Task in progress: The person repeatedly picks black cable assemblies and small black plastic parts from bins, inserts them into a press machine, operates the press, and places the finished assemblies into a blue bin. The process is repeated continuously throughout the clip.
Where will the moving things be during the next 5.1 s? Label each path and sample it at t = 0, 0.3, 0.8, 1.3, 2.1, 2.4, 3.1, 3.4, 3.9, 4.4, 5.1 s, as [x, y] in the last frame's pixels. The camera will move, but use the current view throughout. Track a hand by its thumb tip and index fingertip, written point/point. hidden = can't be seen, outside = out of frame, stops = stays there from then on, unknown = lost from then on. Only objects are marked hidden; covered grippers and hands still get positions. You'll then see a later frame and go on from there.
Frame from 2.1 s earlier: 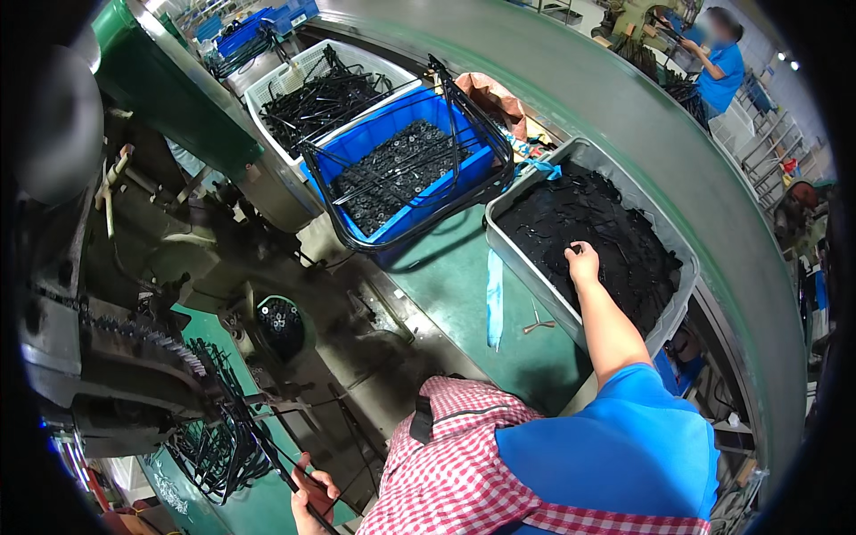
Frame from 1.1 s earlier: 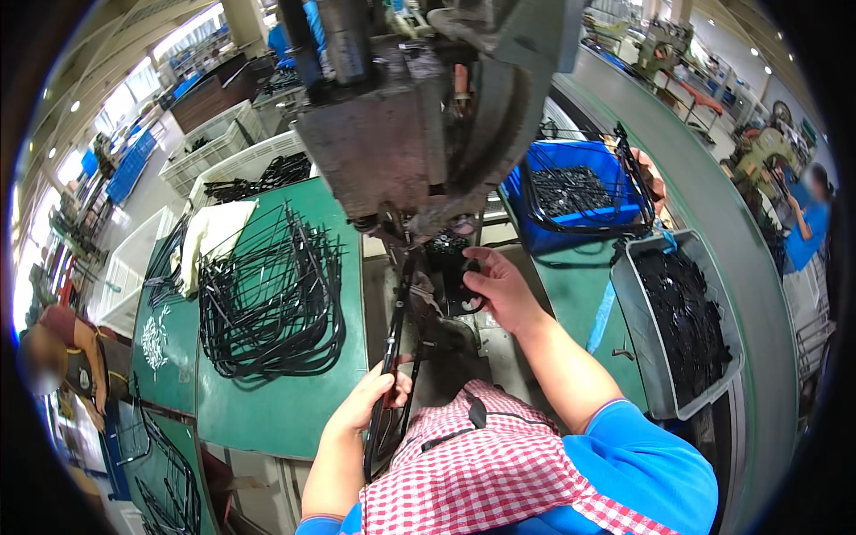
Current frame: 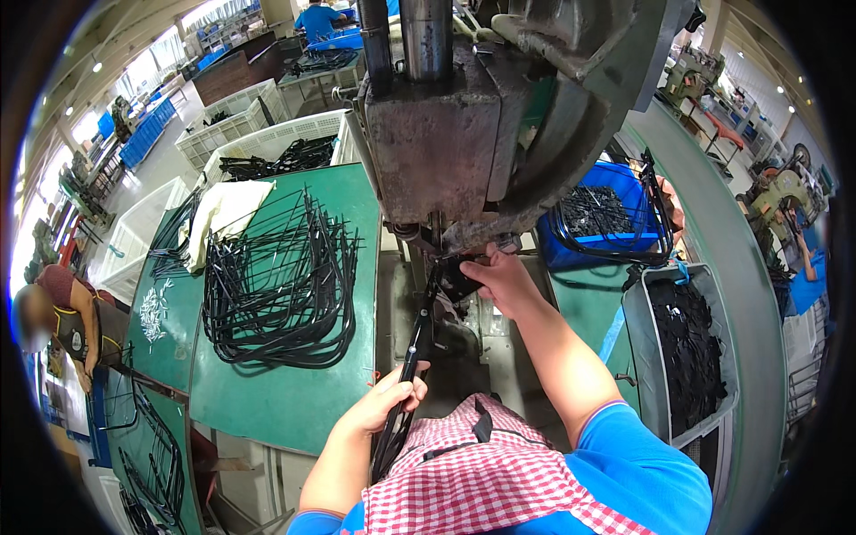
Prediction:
black U-shaped metal frame: [411, 361] [412, 359] [414, 356] [411, 362] [415, 429] [479, 435] [445, 404] [416, 388] [405, 361] [413, 356] [398, 362]
flat black bracket plate: [459, 278] [449, 275] [433, 273] [433, 278] [324, 418] [188, 446] [481, 466] hidden hidden hidden hidden
left hand: [411, 384]/[426, 366] [413, 385]/[427, 366] [415, 383]/[427, 363] [412, 386]/[427, 367] [356, 514]/[379, 483] [349, 509]/[354, 490] [465, 429]/[456, 406] [421, 421]/[428, 396] [402, 386]/[416, 371] [406, 391]/[418, 369] [395, 391]/[403, 365]
right hand: [464, 265]/[464, 255] [451, 241]/[451, 229] [429, 243]/[430, 234] [460, 247]/[455, 257] [516, 359]/[497, 378] [648, 345]/[574, 359] [437, 348]/[435, 364] [425, 324]/[413, 340] [426, 314]/[411, 337] [472, 255]/[476, 245] [431, 282]/[438, 258]

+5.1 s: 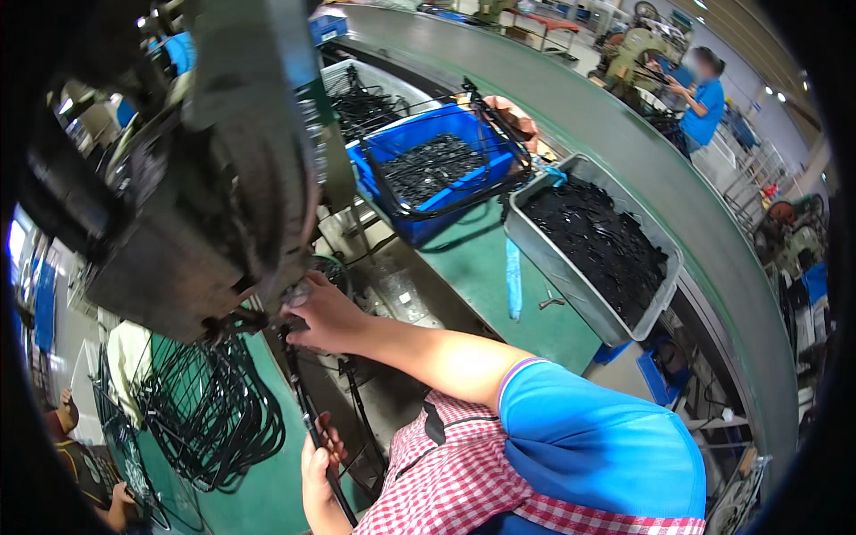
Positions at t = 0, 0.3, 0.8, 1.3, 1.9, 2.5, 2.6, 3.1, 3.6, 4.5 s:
black U-shaped metal frame: [314, 421] [351, 412] [392, 416] [377, 429] [314, 422] [295, 438] [295, 438] [296, 442] [297, 441] [446, 473]
flat black bracket plate: hidden hidden hidden [579, 255] [391, 292] [300, 327] [303, 320] [306, 319] [301, 328] [563, 173]
left hand: [322, 452]/[325, 417] [324, 449]/[327, 413] [331, 441]/[333, 408] [324, 445]/[329, 411] [334, 446]/[339, 417] [341, 440]/[345, 427] [341, 439]/[345, 425] [343, 437]/[346, 420] [337, 444]/[343, 417] [430, 492]/[432, 379]
right hand: [294, 337]/[287, 312] [474, 252]/[477, 227] [567, 275]/[575, 258] [576, 254]/[577, 253] [397, 270]/[394, 272] [296, 307]/[315, 310] [297, 294]/[318, 303] [299, 298]/[312, 294] [293, 304]/[304, 304] [460, 446]/[431, 418]

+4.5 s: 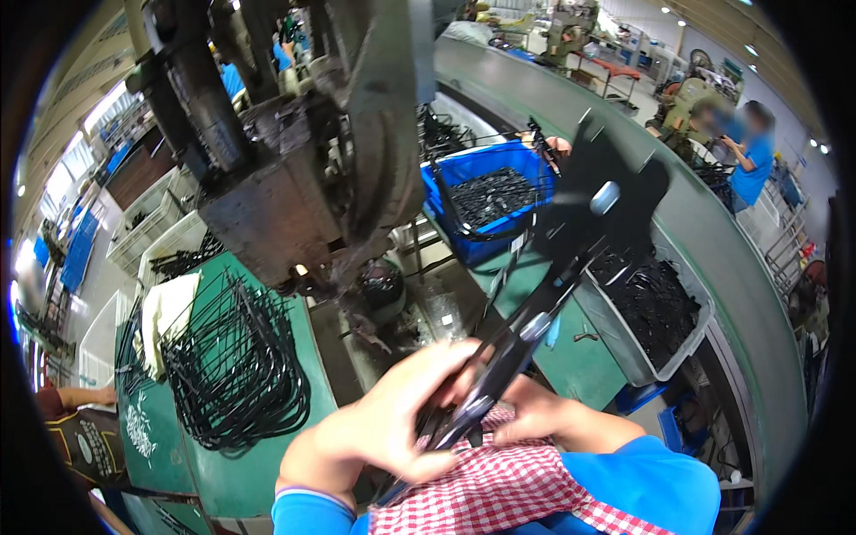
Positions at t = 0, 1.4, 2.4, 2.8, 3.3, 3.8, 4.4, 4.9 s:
black U-shaped metal frame: [498, 372] [502, 190] hidden hidden [514, 194] stops
black U-shaped metal frame: hidden hidden [231, 374] [193, 388] [321, 446] [364, 402] [369, 398] [366, 415]
flat black bracket plate: [602, 201] [542, 130] hidden hidden hidden hidden hidden hidden
left hand: [455, 456]/[481, 347] [473, 247]/[455, 224] [209, 439]/[198, 438] [169, 499]/[151, 465] [361, 526]/[332, 448] [389, 439]/[376, 395] [385, 431]/[382, 396] [367, 433]/[364, 398]
right hand: [485, 434]/[464, 405] [558, 186]/[565, 164] [293, 354]/[291, 333] [307, 359]/[289, 333] [407, 319]/[404, 316] [377, 288]/[374, 277] [374, 298]/[371, 285] [346, 327]/[337, 302]

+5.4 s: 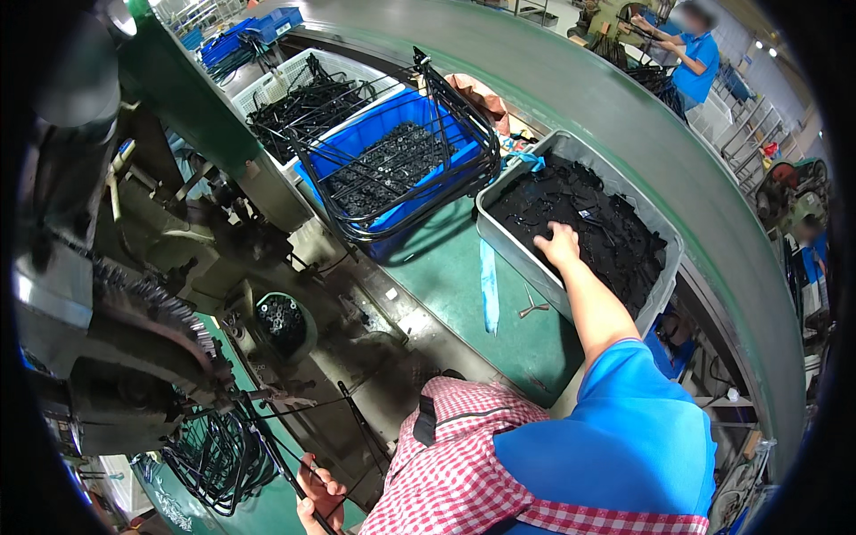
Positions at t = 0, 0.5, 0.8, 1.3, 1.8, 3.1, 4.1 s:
black U-shaped metal frame: [301, 461] [303, 463] [308, 475] [306, 460] [305, 458] [351, 509] [329, 460]
flat black bracket plate: hidden [557, 237] [442, 253] [268, 384] [277, 361] outside hidden
left hand: [306, 499]/[306, 456] [310, 492]/[310, 452] [314, 494]/[314, 451] [315, 489]/[320, 447] [318, 480]/[314, 441] outside [365, 496]/[346, 450]
right hand: [538, 242]/[550, 225] [553, 227]/[556, 225] [449, 253]/[450, 246] [259, 365]/[262, 361] [269, 345]/[256, 319] [403, 340]/[385, 370] [290, 434]/[298, 436]

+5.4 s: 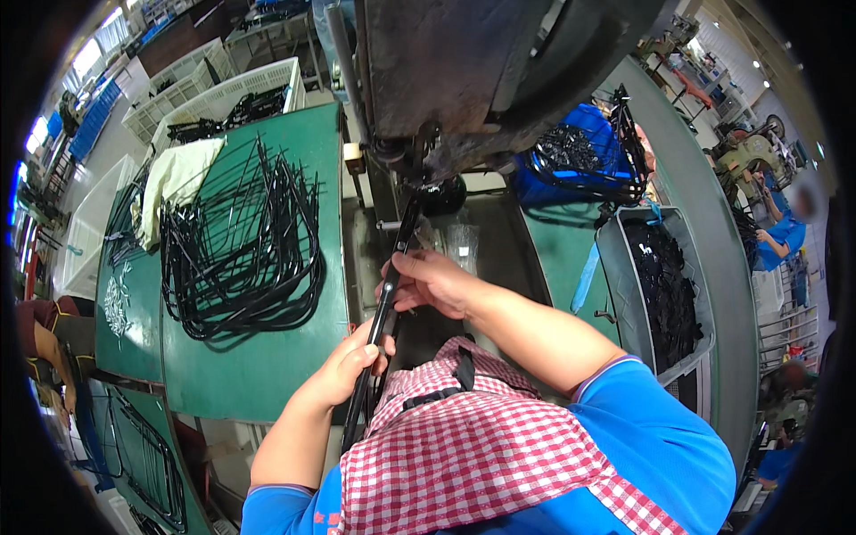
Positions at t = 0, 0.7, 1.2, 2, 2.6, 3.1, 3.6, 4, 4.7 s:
black U-shaped metal frame: [381, 321] [376, 341] [382, 329] [433, 311] [480, 354] [590, 402] [583, 433] [548, 437] [537, 421]
flat black bracket plate: hidden hidden hidden hidden hidden [580, 399] [567, 422] hidden hidden
T-handle metal tool: [605, 316] [605, 316] [605, 316] [605, 316] [591, 319] [677, 342] [691, 386] [609, 400] [601, 387]
left hand: [378, 352]/[395, 332] [376, 352]/[397, 330] [380, 340]/[399, 330] [383, 414]/[402, 385] [473, 391]/[460, 379] [587, 469]/[561, 440] [578, 488]/[562, 457] [552, 470]/[538, 451] [529, 455]/[531, 443]
right hand: [396, 254]/[386, 273] [365, 314]/[378, 296] [351, 314]/[383, 294] [418, 391]/[413, 379] [587, 321]/[586, 318] [655, 337]/[657, 332] [667, 390]/[676, 377] [593, 412]/[598, 384] [577, 404]/[583, 375]

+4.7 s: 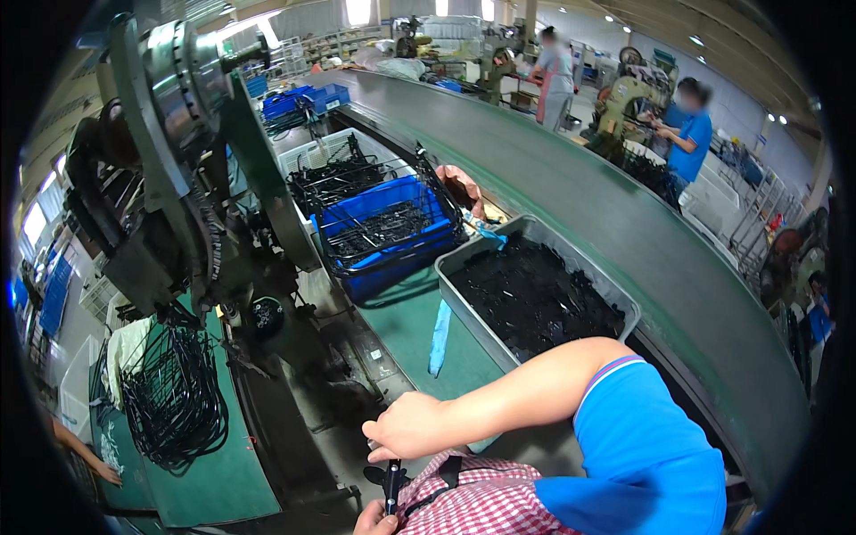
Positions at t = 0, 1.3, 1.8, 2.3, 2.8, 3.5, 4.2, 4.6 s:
black U-shaped metal frame: [393, 484] [383, 497] [384, 499] [389, 503] [386, 500] stops
T-handle metal tool: [377, 441] [397, 413] [377, 418] [434, 439] [423, 443] [427, 437] [443, 442] [430, 439]
left hand: [395, 515]/[398, 505] outside/[384, 534] outside outside/[387, 527] outside/[385, 526] outside/[385, 534] stops
right hand: [377, 461]/[387, 433] [404, 392]/[409, 412] [384, 400]/[394, 422] [404, 443]/[425, 436] [398, 439]/[420, 437] [423, 444]/[443, 435] [410, 444]/[432, 439] [403, 443]/[424, 438]

